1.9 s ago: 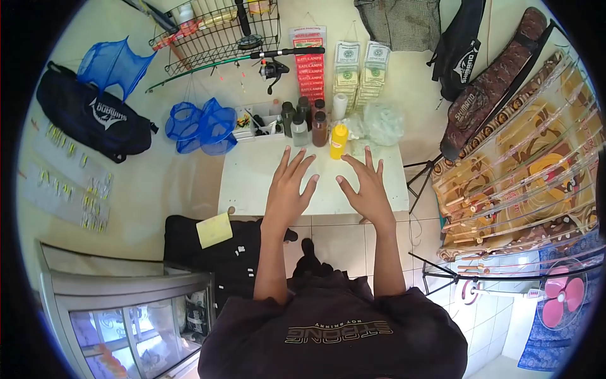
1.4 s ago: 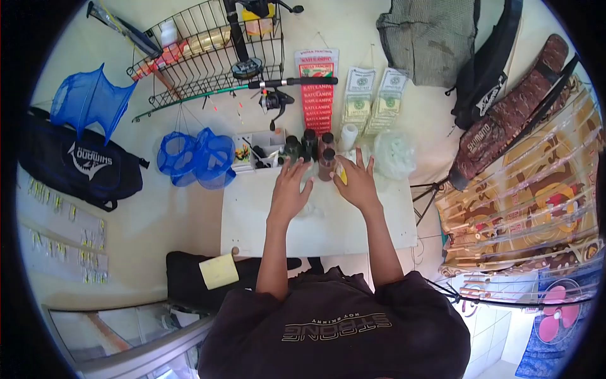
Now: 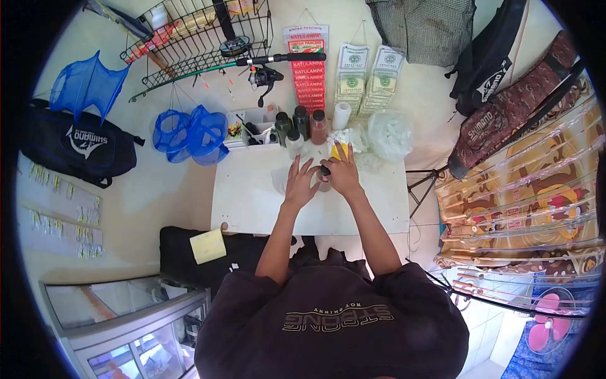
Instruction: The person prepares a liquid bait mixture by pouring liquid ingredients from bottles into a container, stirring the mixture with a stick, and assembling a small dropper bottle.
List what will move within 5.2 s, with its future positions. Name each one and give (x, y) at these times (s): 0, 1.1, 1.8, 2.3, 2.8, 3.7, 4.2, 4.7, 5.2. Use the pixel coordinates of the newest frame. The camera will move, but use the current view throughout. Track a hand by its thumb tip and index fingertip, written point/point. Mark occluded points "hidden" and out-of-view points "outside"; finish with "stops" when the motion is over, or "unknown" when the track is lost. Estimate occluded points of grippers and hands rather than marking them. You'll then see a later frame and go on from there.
black bottle cap: (325, 170) (326, 169) (327, 168) (336, 161) (344, 189) (344, 189) (345, 189) hidden hidden
left hand: (318, 183)/(318, 167) (323, 184)/(320, 168) (327, 186)/(321, 168) (328, 186)/(320, 168) (328, 187)/(320, 167) (309, 190)/(277, 169) (307, 195)/(278, 168) (302, 196)/(275, 174) (305, 198)/(284, 172)
right hand: (324, 176)/(323, 165) (319, 172)/(331, 164) (324, 177)/(329, 159) (335, 172)/(336, 155) (341, 194)/(345, 176) (317, 182)/(333, 163) (315, 183)/(335, 165) (310, 190)/(320, 166) (317, 192)/(317, 167)

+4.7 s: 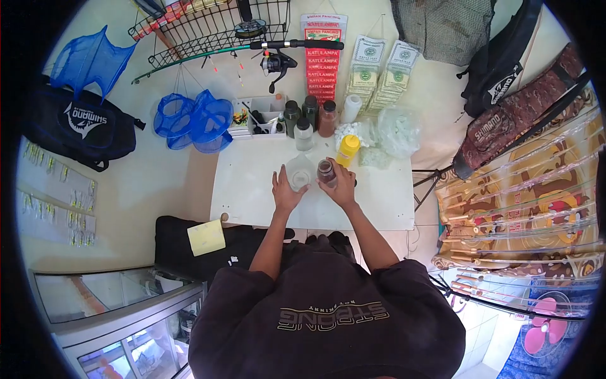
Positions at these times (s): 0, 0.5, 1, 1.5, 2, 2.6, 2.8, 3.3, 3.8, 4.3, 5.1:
right hand: (318, 181)/(330, 157) (326, 184)/(326, 158) (329, 187)/(326, 162) (331, 186)/(326, 162) (332, 189)/(326, 164) (332, 187)/(326, 163) (332, 186)/(326, 162) (331, 186)/(325, 162) (330, 186)/(324, 161) (330, 186)/(323, 161) (326, 181)/(326, 156)

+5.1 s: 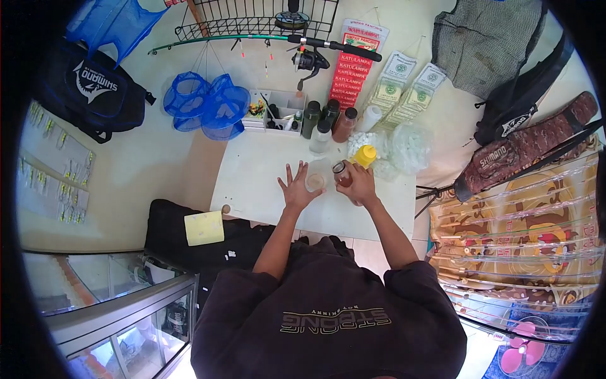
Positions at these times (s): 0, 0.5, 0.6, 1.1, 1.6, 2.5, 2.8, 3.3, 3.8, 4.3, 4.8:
bottle of brown bait ingredient: (343, 175) (338, 176) (338, 176) (345, 175) (344, 176) (343, 179) (343, 179) (342, 178) (341, 179) (342, 175) (338, 147)
black bottle cap: hidden hidden hidden hidden (358, 191) (353, 168) (353, 168) (352, 168) (351, 168) (348, 166) (344, 135)
right hand: (339, 187)/(343, 162) (335, 187)/(341, 161) (336, 188)/(340, 162) (337, 180)/(353, 160) (355, 195)/(364, 179) (358, 175)/(352, 165) (356, 176)/(356, 167) (362, 174)/(354, 161) (355, 177)/(357, 164) (351, 175)/(354, 160) (344, 142)/(349, 127)

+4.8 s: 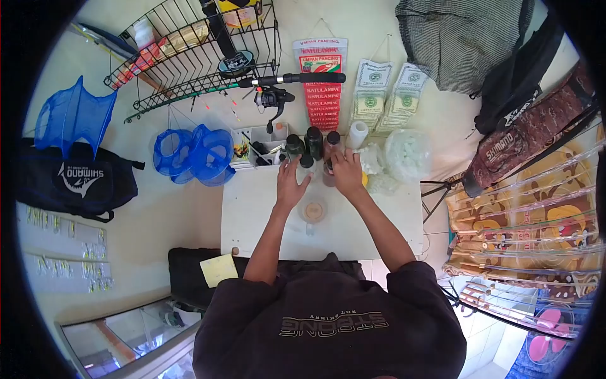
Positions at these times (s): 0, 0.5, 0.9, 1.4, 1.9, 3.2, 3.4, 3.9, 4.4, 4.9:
clear bottle of white bait ingredient: (306, 170) (308, 171) (318, 183) (333, 195) (345, 212) (341, 208) (341, 208) (348, 209) stops
black bottle cap: (307, 161) (310, 165) (323, 178) (339, 192) (351, 205) (351, 207) (352, 206) (366, 213) (365, 215) hidden
left hand: (311, 176)/(298, 155) (316, 173)/(306, 159) (327, 187)/(319, 172) (338, 199)/(334, 184) (350, 218)/(347, 197) (347, 216)/(342, 194) (347, 217)/(343, 196) (354, 219)/(346, 196) (354, 222)/(343, 193) (319, 226)/(292, 206)
right hand: (331, 172)/(333, 155) (330, 171)/(332, 151) (334, 182)/(332, 164) (342, 199)/(341, 187) (349, 215)/(359, 203) (348, 217)/(348, 200) (350, 212)/(351, 197) (363, 218)/(365, 202) (348, 224)/(364, 200) (337, 216)/(353, 195)

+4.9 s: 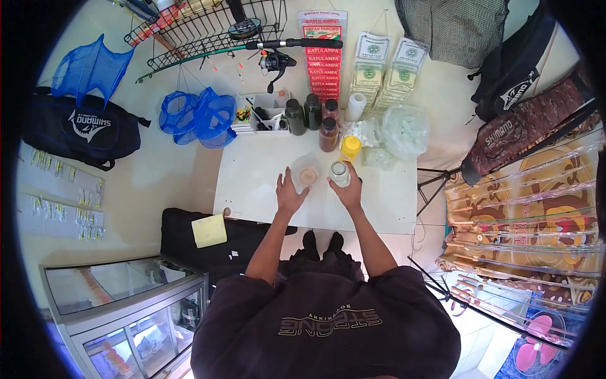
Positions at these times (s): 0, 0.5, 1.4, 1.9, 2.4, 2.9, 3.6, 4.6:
clear bottle of white bait ingredient: (339, 174) (327, 176) (326, 181) (327, 181) (326, 181) (326, 182) (327, 181) (335, 173)
left hand: (310, 190)/(287, 168) (302, 190)/(285, 163) (308, 190)/(293, 161) (308, 190)/(293, 162) (308, 190)/(293, 162) (309, 190)/(293, 161) (308, 190)/(293, 162) (320, 183)/(307, 157)
right hand: (329, 179)/(346, 161) (322, 186)/(330, 161) (325, 194)/(327, 167) (326, 196)/(328, 168) (326, 196)/(327, 168) (327, 197)/(328, 169) (327, 197)/(329, 169) (323, 179)/(344, 160)

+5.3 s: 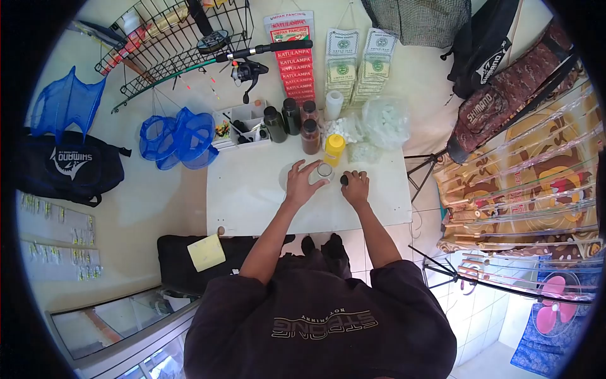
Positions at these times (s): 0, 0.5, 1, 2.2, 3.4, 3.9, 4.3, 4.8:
black bottle cap: (345, 180) (324, 167) (324, 168) (324, 167) (322, 167) (322, 169) (323, 169) (312, 160)
left hand: (327, 184)/(321, 161) (327, 183)/(319, 161) (327, 184)/(318, 162) (328, 184)/(318, 161) (326, 184)/(319, 162) (323, 184)/(318, 162) (321, 187)/(317, 160) (309, 190)/(287, 159)
right hand: (344, 188)/(344, 174) (328, 174)/(325, 158) (329, 176)/(319, 162) (327, 177)/(326, 164) (320, 178)/(324, 164) (321, 177)/(324, 164) (323, 179)/(326, 163) (311, 168)/(314, 153)

